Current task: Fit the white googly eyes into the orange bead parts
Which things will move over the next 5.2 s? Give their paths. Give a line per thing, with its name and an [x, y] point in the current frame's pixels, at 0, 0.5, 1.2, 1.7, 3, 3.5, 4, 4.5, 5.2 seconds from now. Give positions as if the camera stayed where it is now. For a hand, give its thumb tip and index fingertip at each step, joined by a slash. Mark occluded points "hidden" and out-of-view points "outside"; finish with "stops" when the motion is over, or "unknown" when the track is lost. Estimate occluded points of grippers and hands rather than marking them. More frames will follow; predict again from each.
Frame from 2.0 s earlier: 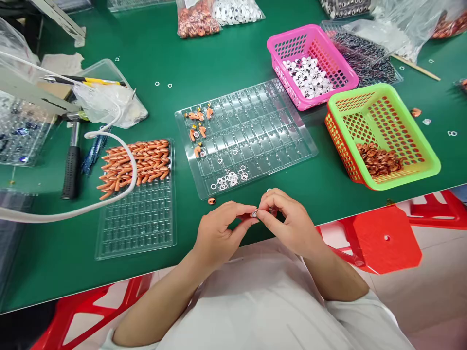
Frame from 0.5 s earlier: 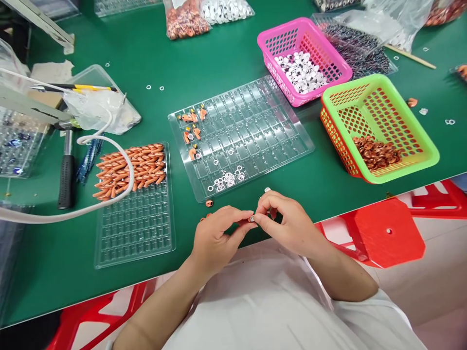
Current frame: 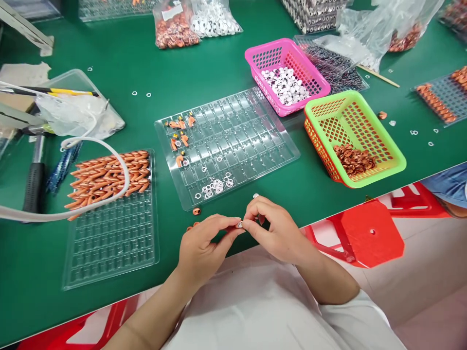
small orange toy body with eye piece: [240, 225] [242, 228] [242, 229] hidden [236, 240] [234, 248] [233, 224] [237, 228] [233, 232]
left hand: [240, 227]/[241, 223] [243, 231]/[243, 226] [242, 233]/[246, 228] [239, 239]/[246, 234] [232, 241]/[243, 229] [231, 248]/[242, 239] [233, 226]/[239, 216] [242, 222]/[242, 220] [239, 224]/[240, 222]
right hand: [247, 222]/[251, 230] [248, 224]/[252, 231] [248, 226]/[251, 233] [244, 230]/[246, 234] [242, 238]/[240, 245] [241, 246]/[237, 255] [239, 240]/[236, 222] [249, 230]/[242, 225] [249, 227]/[240, 213]

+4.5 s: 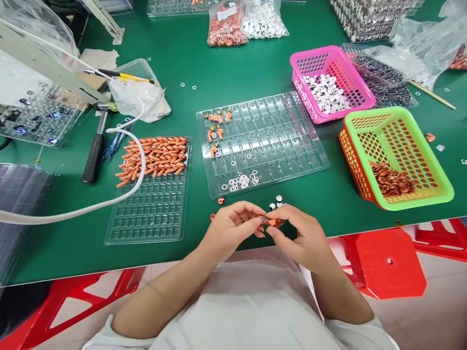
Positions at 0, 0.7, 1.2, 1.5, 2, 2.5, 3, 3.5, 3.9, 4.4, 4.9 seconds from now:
small orange toy body with eye piece: [262, 224] [256, 227] [260, 223] [259, 226] [259, 226] [259, 226] [263, 225] [269, 221] [270, 231] [272, 226] [274, 225]
round orange bead part: [273, 222] [270, 219] [269, 223] [266, 230] [268, 224] [267, 226] [266, 221] [271, 220] [271, 221] [271, 217] [271, 216]
left hand: [268, 219]/[266, 218] [263, 221]/[264, 219] [257, 225]/[263, 224] [252, 226]/[261, 227] [257, 234]/[264, 225] [263, 231]/[274, 216] [264, 226]/[277, 222] [263, 218]/[274, 213] [269, 226]/[277, 223] [273, 220]/[275, 217] [274, 219]/[280, 211]
right hand: [271, 229]/[266, 222] [271, 226]/[265, 211] [271, 231]/[270, 213] [273, 229]/[267, 223] [276, 226]/[272, 222] [277, 229]/[269, 224] [278, 226]/[269, 224] [278, 222]/[274, 219] [278, 223]/[276, 222] [279, 222]/[275, 222] [281, 221]/[276, 221]

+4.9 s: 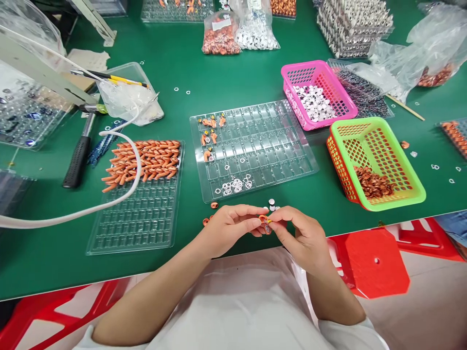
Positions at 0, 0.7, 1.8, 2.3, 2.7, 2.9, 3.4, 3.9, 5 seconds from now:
small orange toy body with eye piece: [266, 227] [264, 222] [261, 222] [262, 223] [263, 231] [261, 232] [259, 228] stops
left hand: [266, 222]/[272, 214] [264, 218]/[265, 209] [262, 220]/[268, 213] [260, 221]/[268, 212] [262, 225]/[272, 220] [262, 225]/[271, 222] [257, 222]/[265, 219] [253, 224]/[263, 218] [255, 220]/[260, 216]
right hand: [273, 223]/[268, 223] [274, 225]/[266, 224] [270, 224]/[263, 223] [269, 223]/[263, 223] [267, 223]/[269, 227] [264, 223]/[267, 229] stops

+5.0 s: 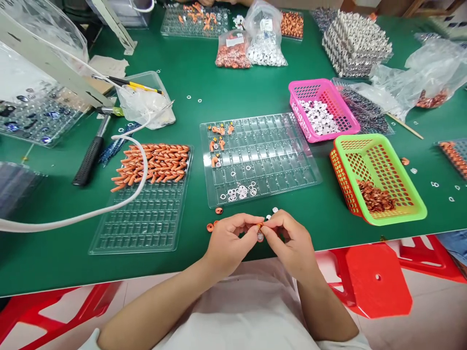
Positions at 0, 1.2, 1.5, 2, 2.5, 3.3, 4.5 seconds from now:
small orange toy body with eye piece: [260, 234] [266, 231] [264, 231] [262, 233] [263, 235] [265, 238] [267, 250]
round orange bead part: [260, 225] [268, 227] [267, 227] [264, 230] [266, 228] [267, 232] [269, 240]
left hand: [260, 228]/[266, 224] [263, 227]/[271, 220] [261, 228]/[272, 220] [258, 231]/[271, 226] [261, 231]/[272, 221] [261, 233]/[270, 232] [260, 244]/[269, 243]
right hand: [266, 229]/[266, 235] [273, 232]/[273, 229] [271, 232]/[270, 226] [267, 238]/[267, 232] [270, 237]/[267, 229] [272, 239]/[268, 230] [274, 242]/[268, 234]

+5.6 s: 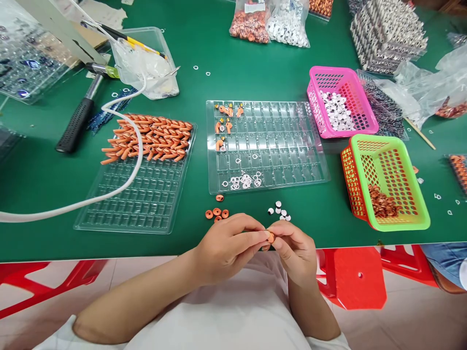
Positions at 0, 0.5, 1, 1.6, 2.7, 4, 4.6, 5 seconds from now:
round orange bead part: [271, 237] [270, 239] [269, 239] [269, 238] [267, 233] hidden [263, 231] [259, 231]
left hand: [260, 240]/[272, 241] [260, 241]/[271, 243] [259, 242]/[273, 244] [255, 243]/[272, 242] [255, 240]/[275, 232] [253, 236]/[269, 231] [253, 238]/[264, 235] [251, 238]/[260, 242]
right hand: [275, 241]/[271, 233] [274, 243]/[272, 234] [272, 247]/[271, 235] [271, 245]/[270, 233] [269, 242]/[265, 239] [264, 237]/[257, 242] [264, 240]/[255, 227] [262, 240]/[251, 232]

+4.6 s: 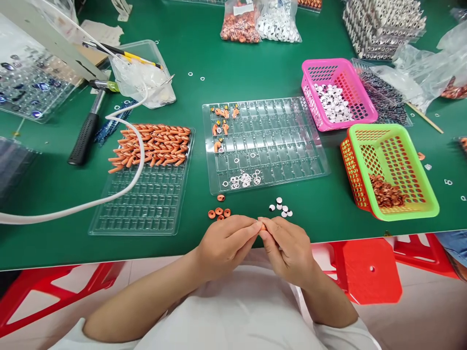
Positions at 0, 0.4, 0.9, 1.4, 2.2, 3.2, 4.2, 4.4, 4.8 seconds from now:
left hand: [254, 234]/[264, 230] [252, 235]/[261, 238] [253, 230]/[262, 234] [263, 231]/[267, 226] [261, 235]/[261, 238] stops
right hand: [265, 236]/[255, 223] [263, 236]/[252, 228] [262, 231]/[252, 223] [272, 232]/[260, 223] [270, 241]/[259, 226] [268, 238]/[259, 218] [267, 236]/[264, 214] [267, 238]/[265, 215] [267, 241]/[261, 219]

